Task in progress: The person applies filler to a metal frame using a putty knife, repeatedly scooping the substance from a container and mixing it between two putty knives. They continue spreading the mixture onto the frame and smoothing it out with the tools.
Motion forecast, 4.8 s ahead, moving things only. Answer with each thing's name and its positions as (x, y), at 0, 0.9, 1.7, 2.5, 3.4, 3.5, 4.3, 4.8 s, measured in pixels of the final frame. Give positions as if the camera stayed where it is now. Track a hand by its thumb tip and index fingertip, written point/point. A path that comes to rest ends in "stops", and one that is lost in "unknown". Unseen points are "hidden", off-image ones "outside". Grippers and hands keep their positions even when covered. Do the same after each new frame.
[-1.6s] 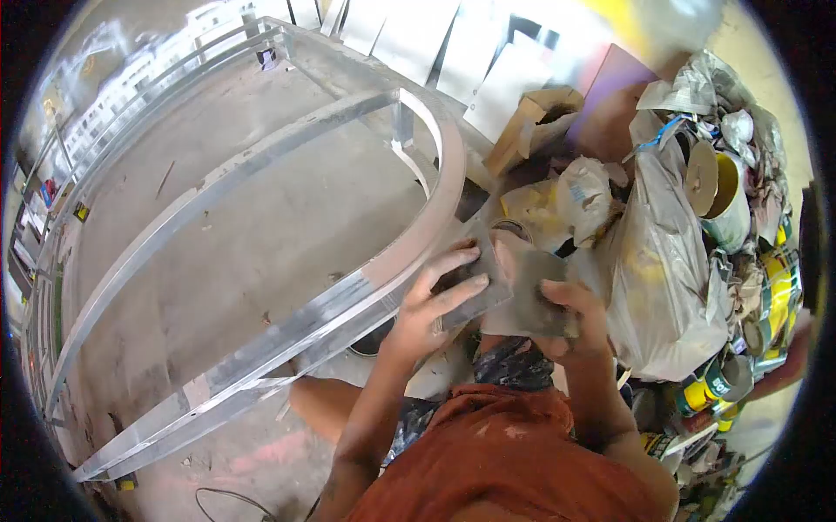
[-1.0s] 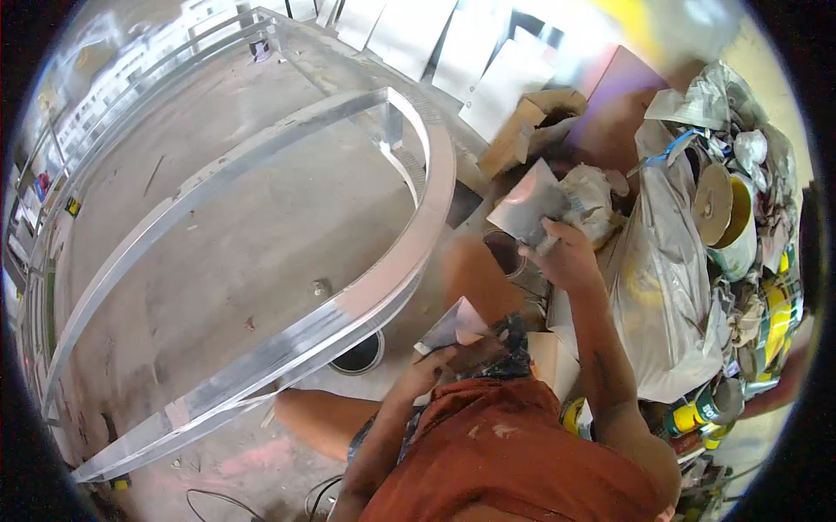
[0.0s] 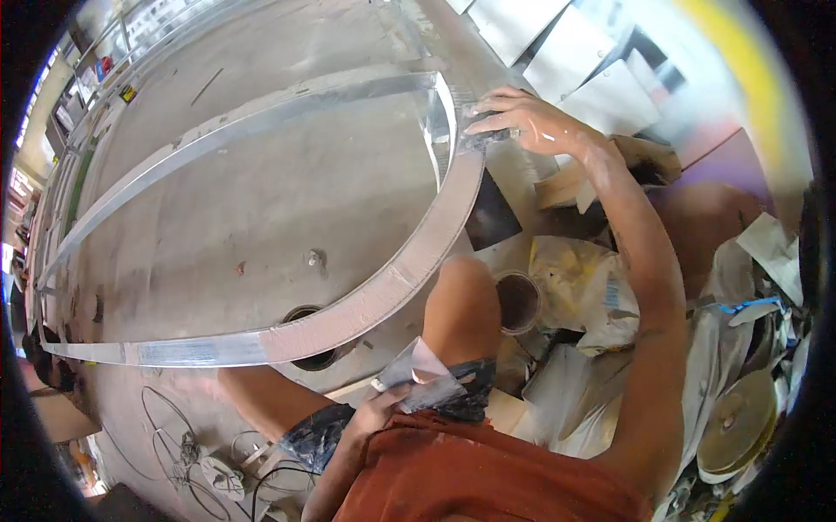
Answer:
wide metal putty knife: (419, 375) (437, 361) (467, 328) (489, 219) (426, 357) (423, 361) (416, 362) (424, 360)
wide metal putty knife: (485, 124) (485, 95) (516, 89) (619, 189) (469, 84) (461, 79) (458, 87) (472, 135)
left hand: (402, 385)/(410, 372) (416, 369)/(428, 360) (434, 312)/(452, 303) (463, 238)/(479, 204) (417, 384)/(422, 351) (414, 379)/(418, 348) (413, 384)/(422, 356) (410, 385)/(425, 359)
right hand: (527, 129)/(476, 129) (533, 98)/(488, 98) (537, 88)/(503, 84) (626, 200)/(620, 176) (490, 87)/(464, 76) (482, 81)/(456, 73) (484, 95)/(463, 83) (502, 145)/(474, 121)

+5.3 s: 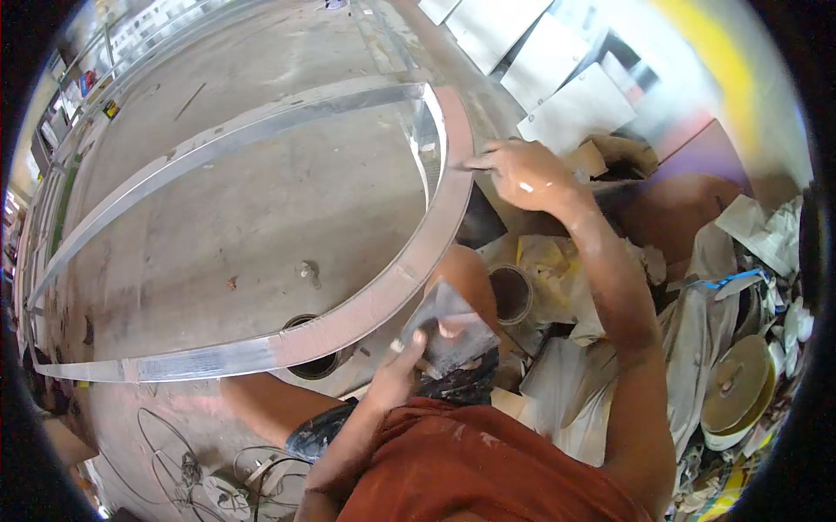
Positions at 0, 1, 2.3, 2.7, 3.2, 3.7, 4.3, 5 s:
wide metal putty knife: (448, 330) (462, 346) (436, 348) (439, 329) (466, 369) (406, 382) (428, 369) (439, 375)
wide metal putty knife: (473, 164) (447, 86) (460, 190) (474, 356) (447, 94) (451, 138) (458, 234) (491, 191)
left hand: (421, 331)/(435, 316) (428, 328)/(442, 316) (402, 328)/(424, 319) (401, 305)/(444, 295) (432, 345)/(453, 330) (371, 364)/(389, 349) (394, 345)/(419, 331) (403, 354)/(418, 331)
right hand: (504, 171)/(477, 150) (466, 91)/(444, 76) (486, 212)/(468, 183) (484, 370)/(483, 352) (472, 102)/(451, 83) (480, 156)/(458, 128) (494, 255)/(472, 221) (495, 199)/(495, 170)

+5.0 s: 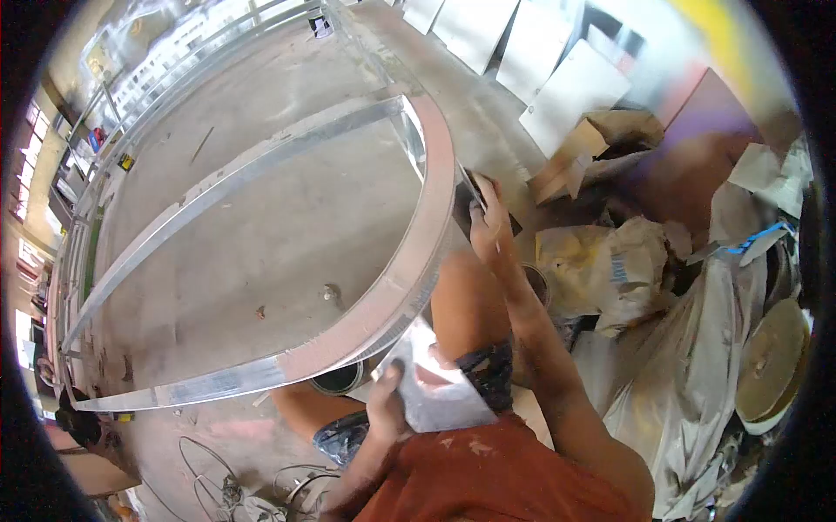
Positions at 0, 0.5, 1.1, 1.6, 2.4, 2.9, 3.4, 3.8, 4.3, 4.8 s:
wide metal putty knife: (432, 382) (432, 388) (463, 371) (483, 312) (395, 403) (381, 420) (379, 422) (375, 417) (372, 366) (405, 416)
wide metal putty knife: (474, 191) (471, 144) (460, 115) (514, 116) (411, 79) (416, 98) (417, 122) (399, 142) (466, 347) (420, 107)
left hand: (390, 363)/(412, 340) (394, 371)/(412, 351) (430, 356)/(434, 343) (451, 292)/(469, 284) (349, 387)/(380, 365) (344, 407)/(366, 390) (347, 406)/(368, 389) (342, 400)/(368, 383) (317, 341)/(362, 312) (368, 395)/(399, 378)
right hand: (480, 198)/(474, 168) (479, 152)/(468, 127) (471, 122)/(456, 102) (520, 115)/(515, 107) (417, 75)/(429, 78) (413, 88)/(421, 92) (414, 110)/(428, 112) (404, 130)/(417, 135) (457, 335)/(450, 308) (422, 101)/(428, 105)

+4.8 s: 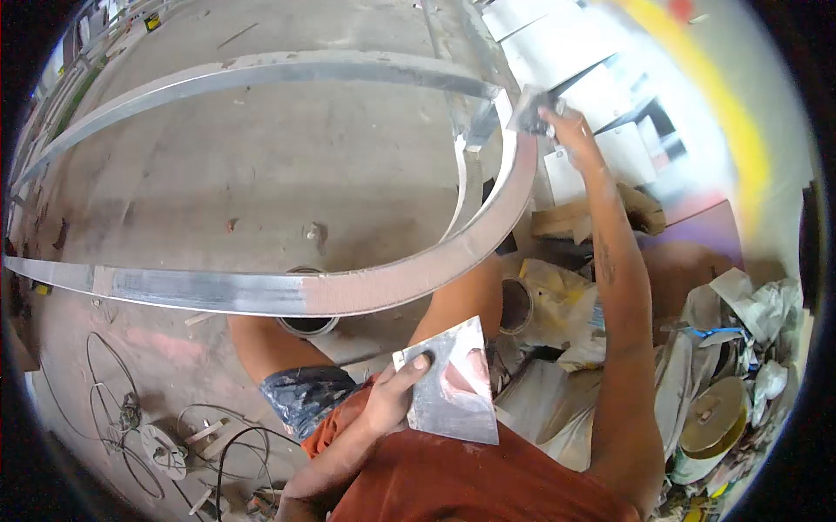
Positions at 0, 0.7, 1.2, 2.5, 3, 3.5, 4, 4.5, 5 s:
wide metal putty knife: (449, 384) (500, 323) (514, 304) (525, 413) (445, 390) (459, 357) (474, 344) (512, 374) (507, 357)
wide metal putty knife: (534, 111) (575, 323) (577, 346) (526, 277) (527, 109) (605, 106) (608, 242) (590, 338) (602, 336)
left hand: (423, 353)/(443, 343) (459, 294)/(492, 286) (470, 292)/(479, 280) (506, 390)/(512, 377) (428, 370)/(443, 363) (421, 333)/(450, 315) (431, 327)/(460, 308) (490, 402)/(497, 378) (484, 331)/(503, 338)
right hand: (542, 107)/(539, 113) (586, 329)/(595, 297) (572, 361)/(594, 347) (529, 293)/(537, 270) (534, 100)/(538, 102) (612, 142)/(603, 133) (608, 332)/(632, 324) (567, 360)/(595, 349) (561, 321)/(574, 309)

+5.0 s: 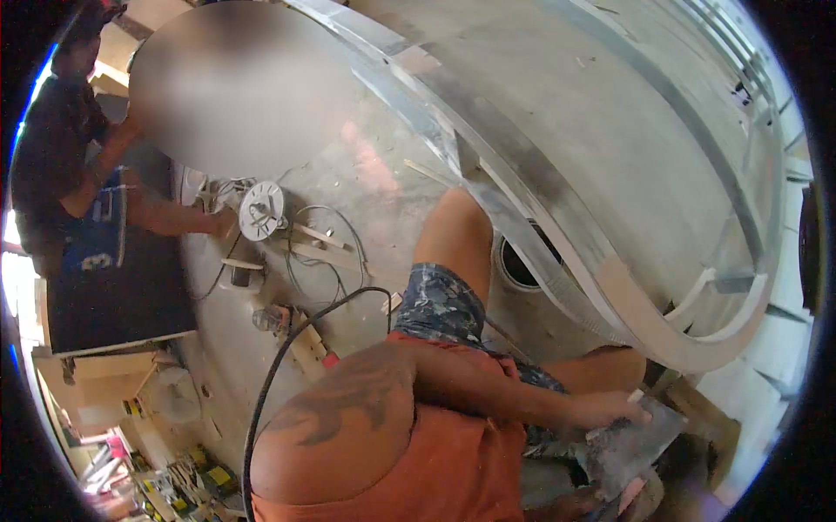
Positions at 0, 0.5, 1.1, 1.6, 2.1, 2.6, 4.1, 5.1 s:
wide metal putty knife: (632, 445) (634, 470) (686, 424) (611, 386) (516, 328) (477, 291) (488, 298) (499, 294)
wide metal putty knife: (648, 500) (647, 508) (674, 481) (637, 456) (521, 382) (585, 286) (616, 343) (633, 349)
left hand: (647, 413)/(642, 430) (648, 459)/(640, 465) (688, 413)/(680, 421) (598, 394)/(607, 383) (490, 325)/(530, 345) (462, 292)/(496, 296) (482, 298)/(502, 302) (517, 269)/(521, 288)
right hand: (644, 463)/(655, 466) (657, 444)/(666, 444) (677, 431)/(682, 429) (632, 452)/(636, 450) (529, 401)/(533, 379) (578, 304)/(589, 282) (615, 354)/(625, 325) (635, 363)/(641, 339)

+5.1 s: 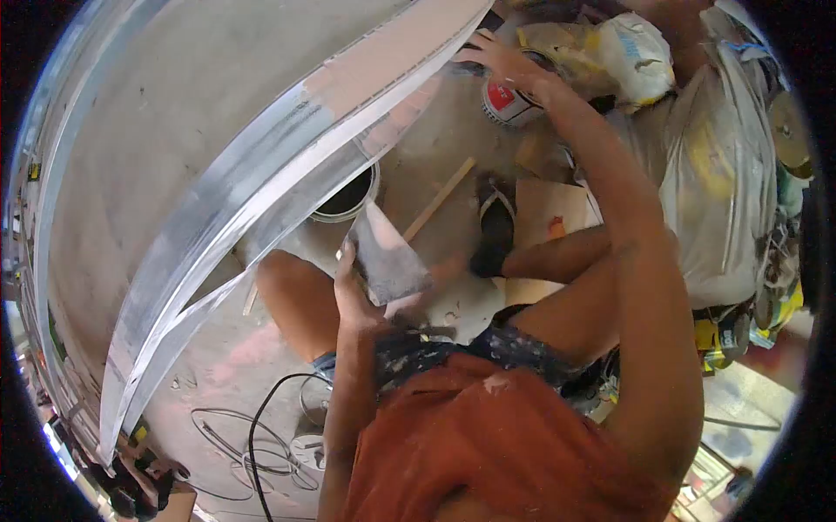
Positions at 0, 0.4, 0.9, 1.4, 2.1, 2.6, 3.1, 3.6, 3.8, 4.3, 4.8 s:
wide metal putty knife: (384, 257) (426, 250) (417, 264) (401, 264) (381, 268) (381, 261) (377, 264) (380, 265) (386, 254) (387, 258) (356, 275)
wide metal putty knife: (465, 63) (509, 215) (557, 256) (488, 207) hidden hidden (369, 135) (395, 200) (415, 285) (425, 263) (368, 155)
left hand: (351, 239)/(377, 223) (388, 223)/(418, 203) (361, 238)/(392, 218) (397, 277)/(394, 243) (356, 247)/(371, 247) (358, 241)/(373, 238) (353, 243)/(368, 240) (349, 241)/(375, 231) (353, 236)/(380, 223) (378, 267)/(379, 228) (355, 296)/(357, 260)
right hand: (483, 60)/(454, 51) (505, 229)/(499, 185) (540, 276)/(555, 245) (501, 184)/(495, 165) (437, 75)/(438, 64) (412, 106)/(419, 95) (377, 155)/(382, 149) (409, 226)/(389, 194) (411, 280)/(389, 250) (457, 259)/(446, 249) (390, 165)/(359, 146)

